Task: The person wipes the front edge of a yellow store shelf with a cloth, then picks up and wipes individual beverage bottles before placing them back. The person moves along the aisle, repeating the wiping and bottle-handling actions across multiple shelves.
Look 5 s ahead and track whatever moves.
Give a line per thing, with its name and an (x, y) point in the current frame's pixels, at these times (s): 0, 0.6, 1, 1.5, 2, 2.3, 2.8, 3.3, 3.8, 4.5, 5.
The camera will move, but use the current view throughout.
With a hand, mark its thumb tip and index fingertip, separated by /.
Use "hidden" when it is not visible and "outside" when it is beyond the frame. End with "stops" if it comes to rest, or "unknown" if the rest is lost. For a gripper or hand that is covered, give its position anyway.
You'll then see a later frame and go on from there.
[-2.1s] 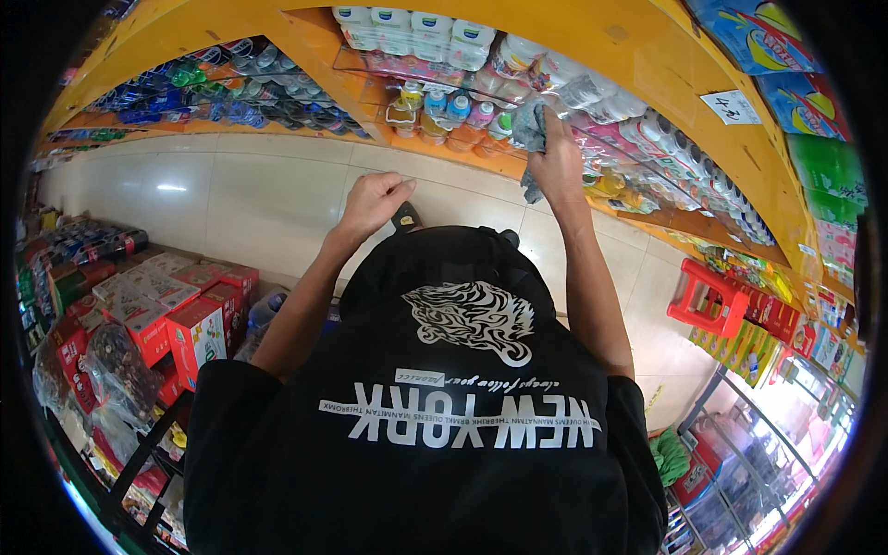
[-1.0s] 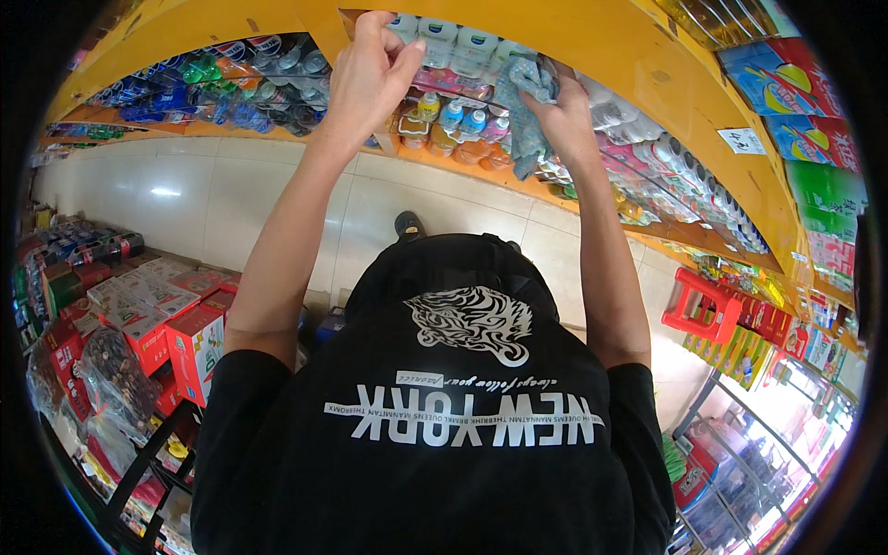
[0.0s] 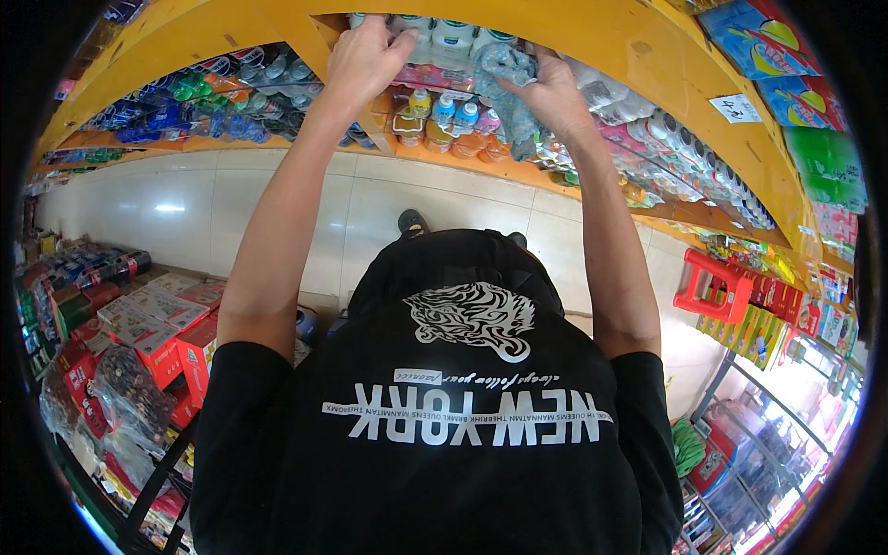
blue-grey cloth: (506, 83) (514, 105) (515, 111) (511, 104) (418, 57) (366, 47) (442, 47) (475, 89) (507, 91) (545, 149) (543, 149)
four-pack of white bottles with green foil caps: (431, 42) (427, 42) (424, 55) (423, 74) (417, 78) (419, 80) (421, 68) (423, 59) (429, 44) stops
left hand: (413, 34)/(391, 19) (416, 56)/(390, 19) (426, 69)/(390, 43) (412, 96)/(383, 71) (413, 100)/(384, 78) (417, 103)/(386, 77) (416, 87)/(386, 64) (414, 72)/(388, 53) (425, 32)/(398, 25) (414, 15)/(400, 22) (417, 15)/(401, 24)
right hand: (497, 82)/(510, 35) (520, 107)/(516, 55) (524, 108)/(517, 59) (529, 104)/(497, 57) (448, 66)/(413, 37) (393, 48)/(354, 32) (479, 56)/(429, 29) (493, 98)/(461, 63) (527, 113)/(508, 64) (558, 161)/(554, 119) (553, 155)/(553, 114)

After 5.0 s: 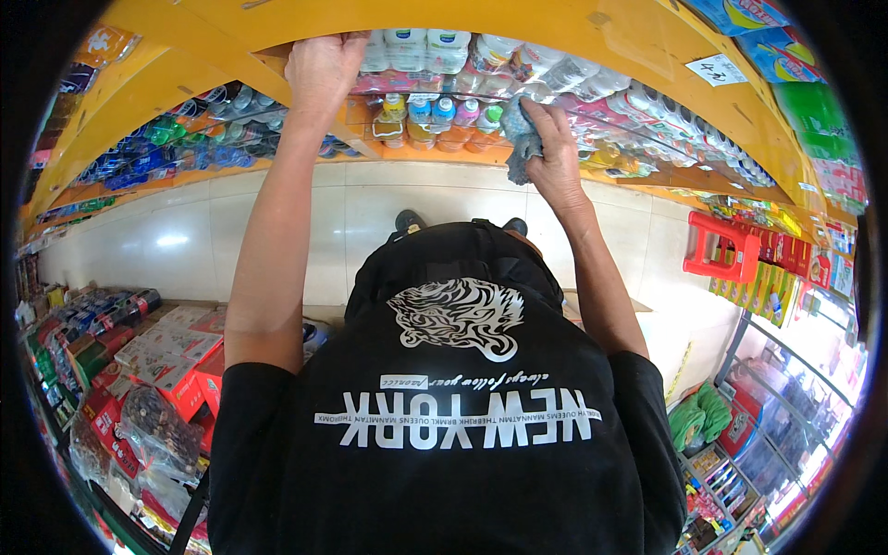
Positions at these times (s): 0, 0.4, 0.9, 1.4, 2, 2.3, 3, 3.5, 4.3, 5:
blue-grey cloth: (520, 137) (578, 124) (609, 139) (603, 116) (602, 103) (605, 106) (608, 138) (605, 151) (572, 136) (581, 118)
four-pack of white bottles with blue caps: (552, 68) (552, 68) (552, 68) (552, 68) (553, 69) (553, 67) (555, 80) (552, 87) stops
left hand: (366, 24)/(354, 36) (363, 21)/(349, 40) (421, 89)/(400, 59) (516, 67)/(496, 27) (502, 43)/(481, 37) (499, 51)/(481, 51) (498, 76)/(480, 39) (493, 91)/(489, 49) (488, 91)/(492, 55) (489, 95)/(497, 54)
right hand: (532, 142)/(525, 100) (593, 131)/(601, 79) (619, 132)/(635, 100) (606, 97)/(614, 66) (603, 83)/(602, 54) (607, 86)/(608, 58) (606, 120)/(617, 80) (605, 130)/(619, 93) (568, 143)/(577, 101) (591, 131)/(583, 97)

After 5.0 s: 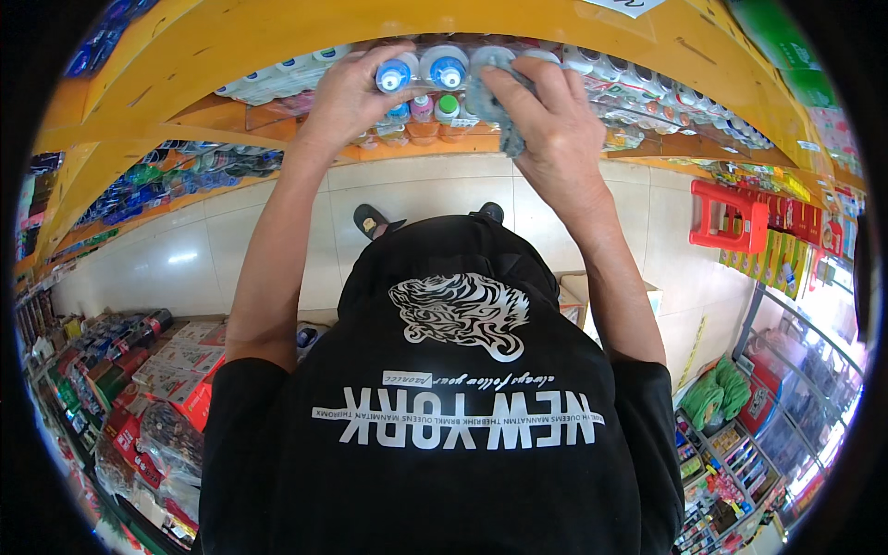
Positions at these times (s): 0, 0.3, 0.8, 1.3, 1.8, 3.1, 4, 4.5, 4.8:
blue-grey cloth: (491, 100) (571, 105) (584, 141) (578, 156) (562, 165) (501, 85) (444, 70) (418, 82) (393, 88)
four-pack of white bottles with blue caps: (469, 69) (467, 66) (458, 55) stops
left hand: (409, 93)/(410, 48) (404, 88)/(400, 44) (413, 66)/(394, 62) (399, 46)/(375, 45) (402, 35)/(377, 42) (386, 144)/(381, 127) (392, 167)/(390, 159) (385, 174)/(384, 167) (378, 179)/(376, 169)
right hand: (511, 112)/(485, 77) (580, 116)/(575, 73) (587, 139)/(589, 103) (580, 149)/(583, 116) (565, 155)/(566, 126) (522, 94)/(506, 62) (477, 74)/(448, 43) (442, 88)/(416, 58) (419, 90)/(393, 64)

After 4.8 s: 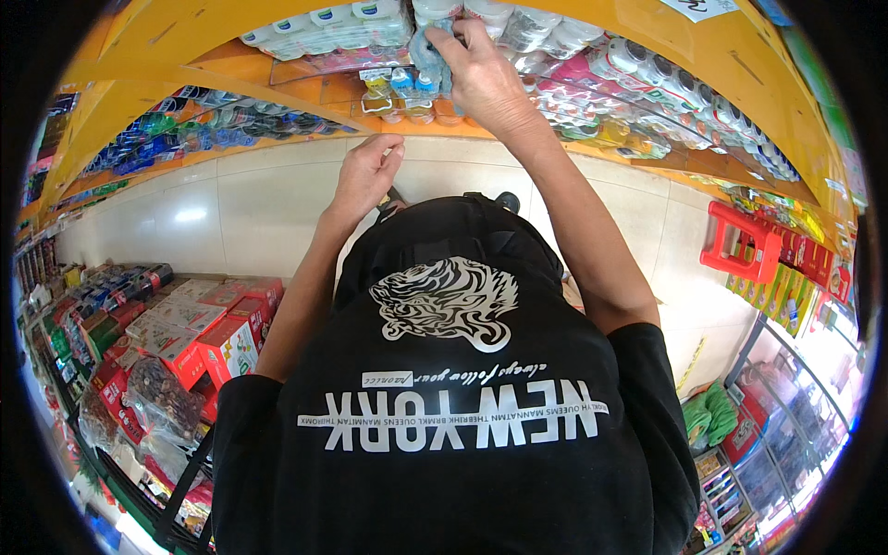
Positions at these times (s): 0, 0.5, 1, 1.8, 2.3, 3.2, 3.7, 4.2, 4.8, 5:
blue-grey cloth: (429, 58) (474, 83) (565, 100) (452, 84) (473, 104) (352, 135) (194, 32) outside (235, 31) outside
left hand: (400, 150)/(400, 141) (410, 155)/(409, 147) (432, 151)/(431, 143) (434, 150)/(435, 143) (476, 134)/(472, 127) (342, 116)/(315, 96) (181, 33)/(161, 41) outside (214, 19)/(192, 19) outside
right hand: (456, 64)/(432, 34) (495, 95)/(478, 65) (574, 112)/(573, 78) (475, 98)/(470, 72) (493, 104)/(477, 68) (373, 151)/(315, 106) (517, 82)/(496, 10) (541, 80)/(525, 22) (509, 110)/(500, 57) (520, 109)/(521, 52)

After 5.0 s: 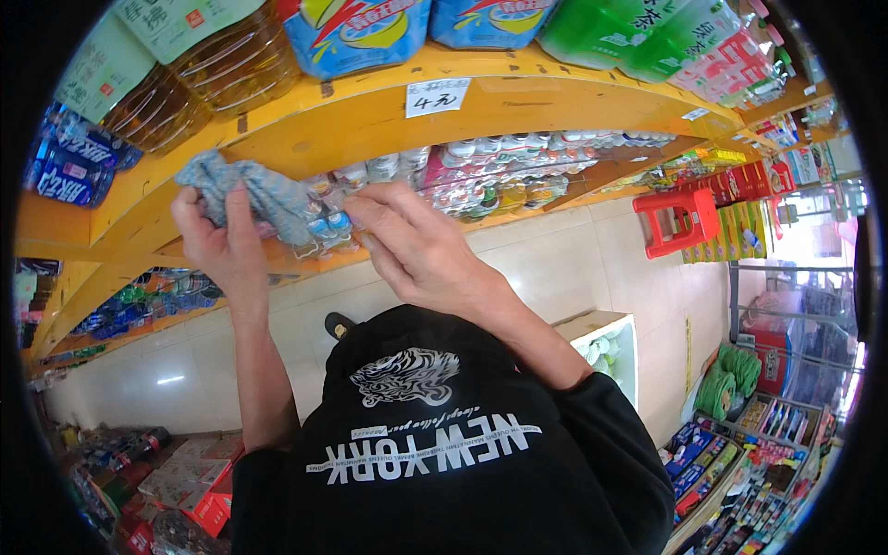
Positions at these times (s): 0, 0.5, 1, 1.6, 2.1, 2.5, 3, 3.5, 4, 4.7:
blue-grey cloth: (253, 196) (310, 144) (408, 96) (421, 118) (546, 106) (519, 107) (625, 110) (669, 113) (679, 121) (662, 125)
left hand: (231, 184)/(210, 181) (316, 158)/(303, 151) (389, 146)/(393, 118) (405, 144)/(401, 112) (346, 146)/(346, 129) (339, 138)/(342, 127) (320, 136)/(325, 131) (292, 140)/(296, 142) (278, 141)/(285, 151) (279, 134)/(285, 147)
right hand: (374, 241)/(354, 206) (349, 218)/(329, 169) (392, 166)/(406, 116) (439, 146)/(442, 111) (548, 123)/(571, 99) (525, 125)/(541, 97) (629, 113)/(654, 108) (662, 109)/(693, 112) (683, 121)/(702, 119) (675, 124)/(690, 125)

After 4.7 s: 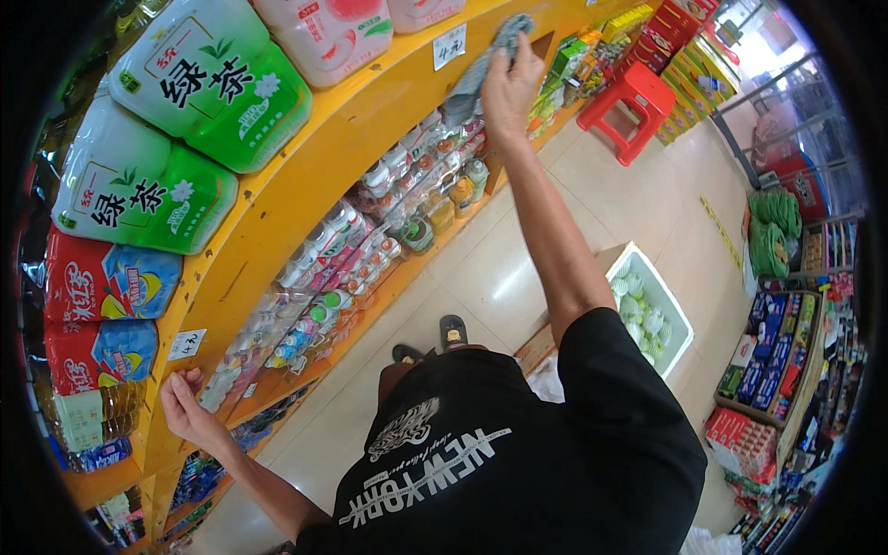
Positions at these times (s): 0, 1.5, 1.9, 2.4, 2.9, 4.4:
blue-grey cloth: (486, 65) (390, 205) (471, 179) (552, 26) (559, 32) (593, 15)
left hand: (172, 378)/(185, 374) (182, 369)/(188, 359) (318, 287)/(323, 281) (454, 116)/(455, 113) (465, 97)/(466, 95) (518, 51)/(518, 48)
right hand: (497, 52)/(519, 35) (397, 215)/(402, 190) (482, 172)/(490, 154) (555, 31)/(570, 18) (563, 29)/(578, 24) (601, 9)/(607, 6)

